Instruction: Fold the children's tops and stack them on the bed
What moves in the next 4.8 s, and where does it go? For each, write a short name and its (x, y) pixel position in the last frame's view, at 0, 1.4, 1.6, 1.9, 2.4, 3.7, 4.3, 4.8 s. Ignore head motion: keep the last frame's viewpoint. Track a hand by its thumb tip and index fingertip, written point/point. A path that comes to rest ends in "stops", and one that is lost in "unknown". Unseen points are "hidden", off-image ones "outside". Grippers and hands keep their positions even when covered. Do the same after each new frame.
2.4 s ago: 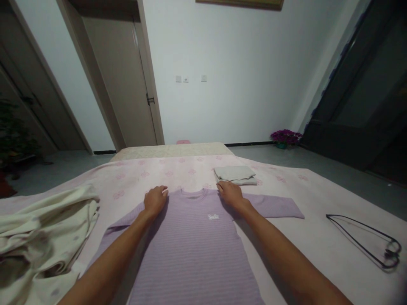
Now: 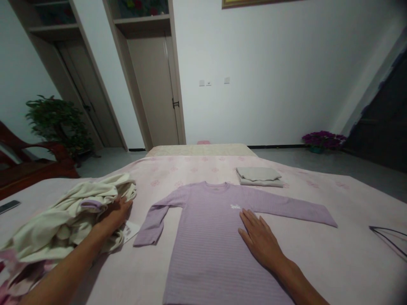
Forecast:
lilac long-sleeved child's top: (213, 237) (213, 235) (213, 234) (213, 234) (213, 234) (217, 227) (215, 229) (215, 231)
right hand: (241, 230)/(240, 215) (241, 231)/(239, 216) (240, 231)/(239, 216) (240, 230)/(239, 215) (240, 231)/(239, 216) (223, 194)/(225, 186) (225, 205)/(227, 195) (226, 205)/(227, 195)

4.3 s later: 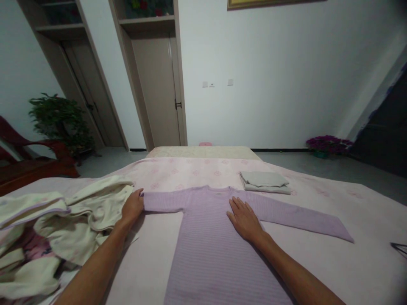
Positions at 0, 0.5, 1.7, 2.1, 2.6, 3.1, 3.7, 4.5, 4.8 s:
left hand: (141, 197)/(144, 189) (129, 205)/(133, 200) (124, 200)/(126, 195) (143, 210)/(145, 200) (195, 207)/(193, 195) (216, 243)/(215, 223) (208, 278)/(211, 257) outside outside
right hand: (229, 213)/(230, 202) (230, 212)/(230, 202) (230, 212)/(230, 202) (230, 212)/(230, 202) (231, 213)/(231, 202) (226, 235)/(224, 217) outside/(236, 273) outside (267, 295)/(259, 289)

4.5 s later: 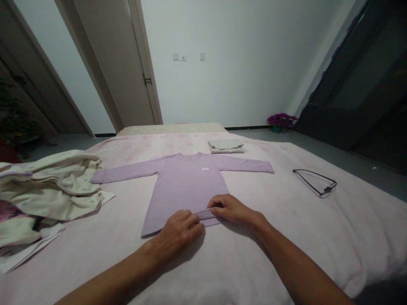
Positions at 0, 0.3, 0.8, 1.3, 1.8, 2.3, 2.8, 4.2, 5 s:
left hand: (200, 229)/(200, 230) (202, 221)/(202, 226) (188, 188)/(188, 191) (151, 225)/(161, 210) (154, 194)/(153, 198) (180, 194)/(184, 193) (191, 189)/(191, 189) (187, 225)/(187, 228) (205, 228)/(212, 225)
right hand: (213, 212)/(209, 212) (215, 201)/(211, 201) (216, 189)/(212, 178) (227, 188)/(225, 186) (224, 184)/(228, 190) (219, 189)/(216, 185) (216, 188)/(217, 188) (230, 217)/(230, 220) (212, 201)/(208, 202)

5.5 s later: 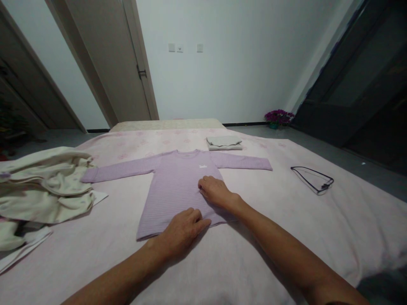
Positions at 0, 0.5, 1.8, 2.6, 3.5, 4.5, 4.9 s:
left hand: (205, 229)/(210, 226) (204, 229)/(211, 225) (205, 228)/(204, 227) (203, 225)/(210, 222) (179, 214)/(183, 198) (172, 230)/(173, 230) (176, 229)/(176, 233)
right hand: (202, 189)/(201, 188) (208, 181)/(206, 180) (196, 157)/(195, 155) (195, 153)/(195, 151) (202, 205)/(201, 187) (218, 196)/(213, 190) (218, 196)/(213, 189)

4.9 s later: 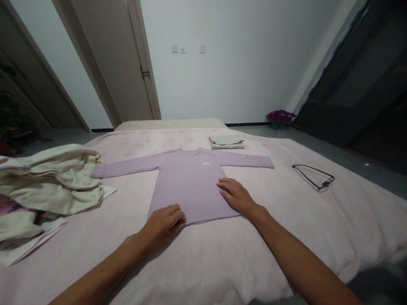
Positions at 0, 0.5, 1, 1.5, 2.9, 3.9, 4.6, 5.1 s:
left hand: (182, 220)/(182, 224) (184, 224)/(184, 225) (185, 221)/(183, 225) (184, 176)/(184, 169) (185, 156)/(180, 149) (185, 156)/(180, 149) unknown
right hand: (222, 191)/(217, 185) (226, 188)/(228, 181) (230, 193)/(226, 184) (212, 162)/(212, 156) (203, 152)/(208, 149) (257, 158)/(260, 154) (240, 158)/(243, 153) (242, 155)/(245, 150)

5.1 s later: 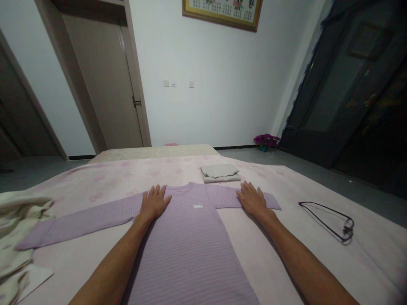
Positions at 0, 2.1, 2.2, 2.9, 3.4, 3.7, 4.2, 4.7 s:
lilac long-sleeved child's top: (184, 238) (184, 238) (184, 238) (184, 238) (181, 238) (178, 239) (181, 239) (176, 240)
left hand: (170, 196)/(165, 186) (86, 220)/(82, 210) stops
right hand: (239, 193)/(242, 185) (222, 197)/(224, 188) unknown

